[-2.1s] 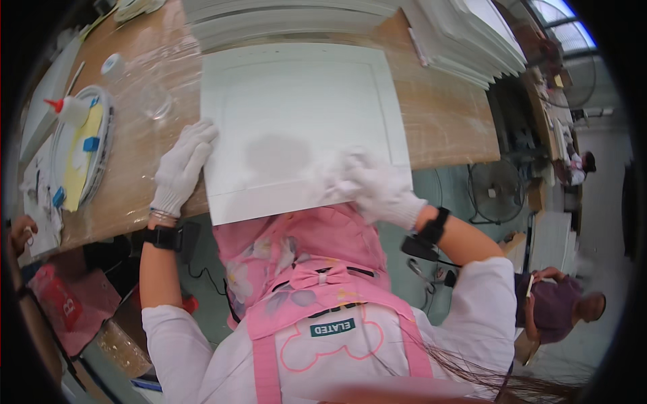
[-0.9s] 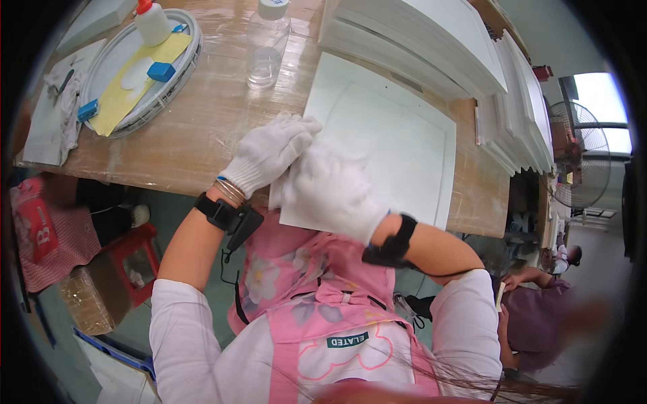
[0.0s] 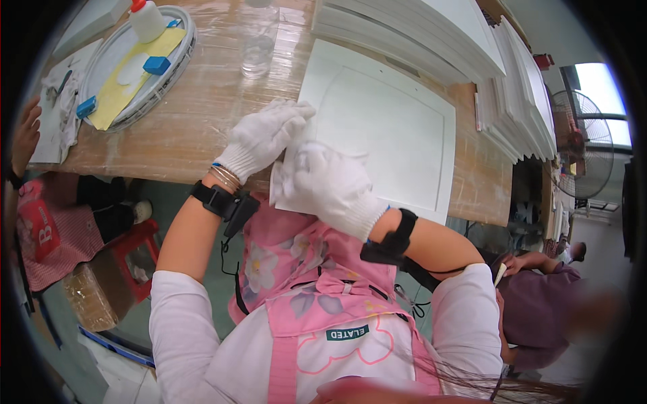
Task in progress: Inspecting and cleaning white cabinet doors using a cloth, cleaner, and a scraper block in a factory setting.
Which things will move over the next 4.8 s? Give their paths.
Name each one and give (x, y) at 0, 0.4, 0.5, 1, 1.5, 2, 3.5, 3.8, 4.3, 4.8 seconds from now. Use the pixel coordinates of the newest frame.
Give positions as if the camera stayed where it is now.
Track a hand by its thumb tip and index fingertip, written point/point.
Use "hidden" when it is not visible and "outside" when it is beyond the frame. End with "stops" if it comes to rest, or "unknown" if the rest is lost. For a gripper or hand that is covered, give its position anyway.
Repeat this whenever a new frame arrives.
white cabinet door panel: (369, 136) (369, 136) (369, 136) (369, 136) (369, 136) (369, 136) (370, 151) (372, 152) (372, 160) (374, 161)
white wiping cloth: (303, 174) (292, 199) (330, 205) (333, 126) (369, 97) (448, 127) (468, 128) stops
left hand: (301, 121)/(308, 109) (300, 121)/(307, 108) (300, 122)/(305, 108) (295, 141)/(304, 115) (289, 142)/(301, 121) (288, 138)/(301, 120) (297, 174)/(309, 160) (300, 176)/(311, 164) (306, 195)/(314, 183) (310, 200)/(318, 189)
right hand: (292, 175)/(298, 162) (297, 199)/(296, 185) (338, 207)/(334, 193) (334, 141)/(332, 111) (366, 101)/(366, 92) (446, 115)/(443, 114) (403, 72)/(402, 73) (404, 77)/(404, 75) (402, 78)/(399, 76) (406, 81)/(406, 77)

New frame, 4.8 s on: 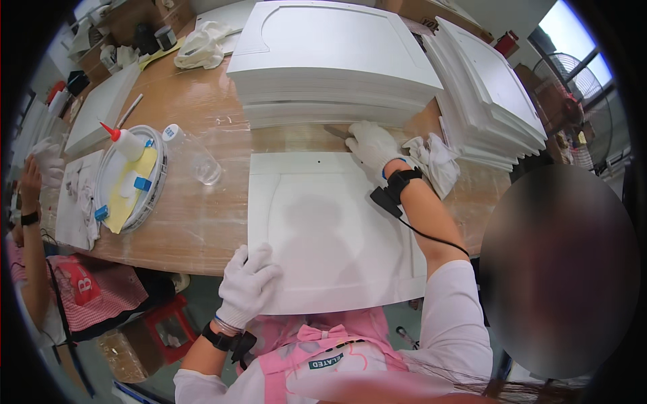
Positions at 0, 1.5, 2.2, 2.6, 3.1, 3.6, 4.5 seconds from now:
thin metal scraper blade: (338, 132) (404, 187) (404, 188) (405, 190) (403, 188) (400, 188) (394, 188)
left hand: (271, 281)/(274, 272) (270, 239)/(271, 214) (270, 239)/(272, 215) unknown
right hand: (353, 141)/(354, 135) (401, 199)/(406, 200) (400, 200)/(404, 197) (403, 202)/(407, 202) (398, 200)/(404, 199) (397, 198)/(400, 195) (393, 201)/(396, 197)

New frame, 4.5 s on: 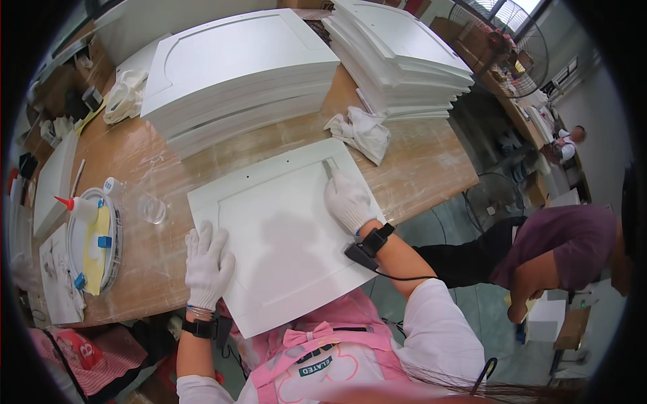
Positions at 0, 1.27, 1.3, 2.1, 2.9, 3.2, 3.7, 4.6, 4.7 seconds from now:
thin metal scraper blade: (329, 169) (349, 156) (356, 155) (337, 162) (233, 166) (228, 158) stops
blue block with white tip: (104, 242) (104, 242) (104, 242) (104, 242) (104, 242) (106, 241) (88, 259) (166, 296) (180, 297)
left hand: (226, 256)/(221, 232) (226, 259)/(222, 236) (225, 260)/(222, 237) (216, 270)/(213, 250) (142, 288)/(134, 279) (104, 249)/(104, 231) (79, 268)/(76, 252) (140, 292)/(154, 278) (157, 292)/(180, 283)
right hand: (331, 181)/(333, 177) (356, 173)/(354, 158) (366, 169)/(364, 155) (352, 174)/(352, 171) (245, 152)/(250, 150) (246, 147)/(247, 137) (293, 143)/(291, 139) (296, 164)/(290, 165) (288, 193)/(282, 192)

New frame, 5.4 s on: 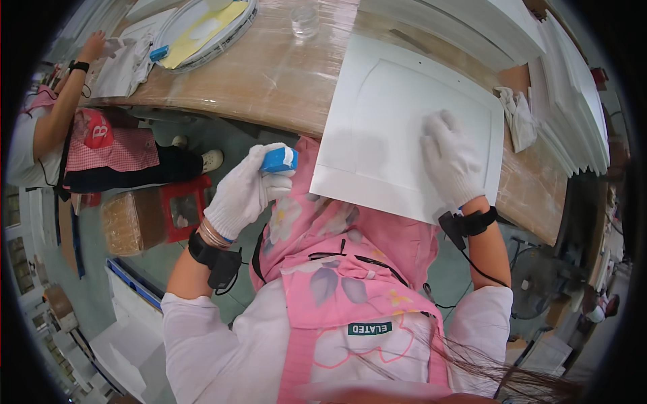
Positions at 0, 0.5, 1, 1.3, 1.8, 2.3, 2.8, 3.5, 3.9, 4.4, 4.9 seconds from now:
blue block with white tip: (280, 160) (294, 171) (297, 177) (299, 172) (299, 172) (292, 189) (288, 169) (321, 159) (351, 158) (440, 116) (437, 69)
left hand: (261, 149)/(281, 145) (298, 174)/(291, 158) (301, 181)/(295, 163) (302, 179)/(297, 160) (301, 179)/(297, 159) (295, 194)/(293, 174) (289, 172)/(282, 152) (305, 135)/(332, 154) (345, 138)/(355, 160) (279, 112)/(291, 118) (321, 142)/(313, 163)

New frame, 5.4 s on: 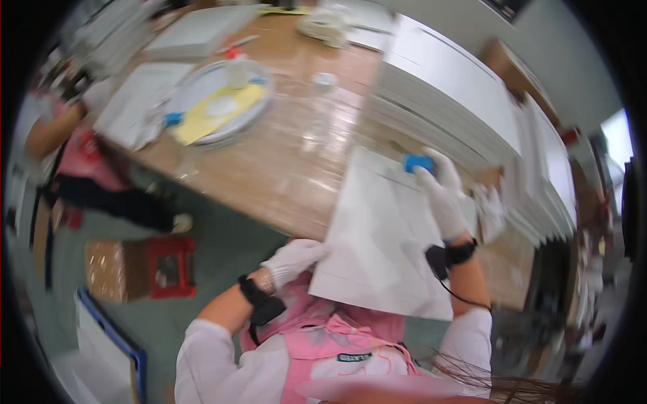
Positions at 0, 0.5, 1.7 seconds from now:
blue block with white tip: (418, 164) (387, 183) (380, 179)
right hand: (421, 171)/(426, 152) (387, 191)/(389, 173) (381, 189)/(379, 172)

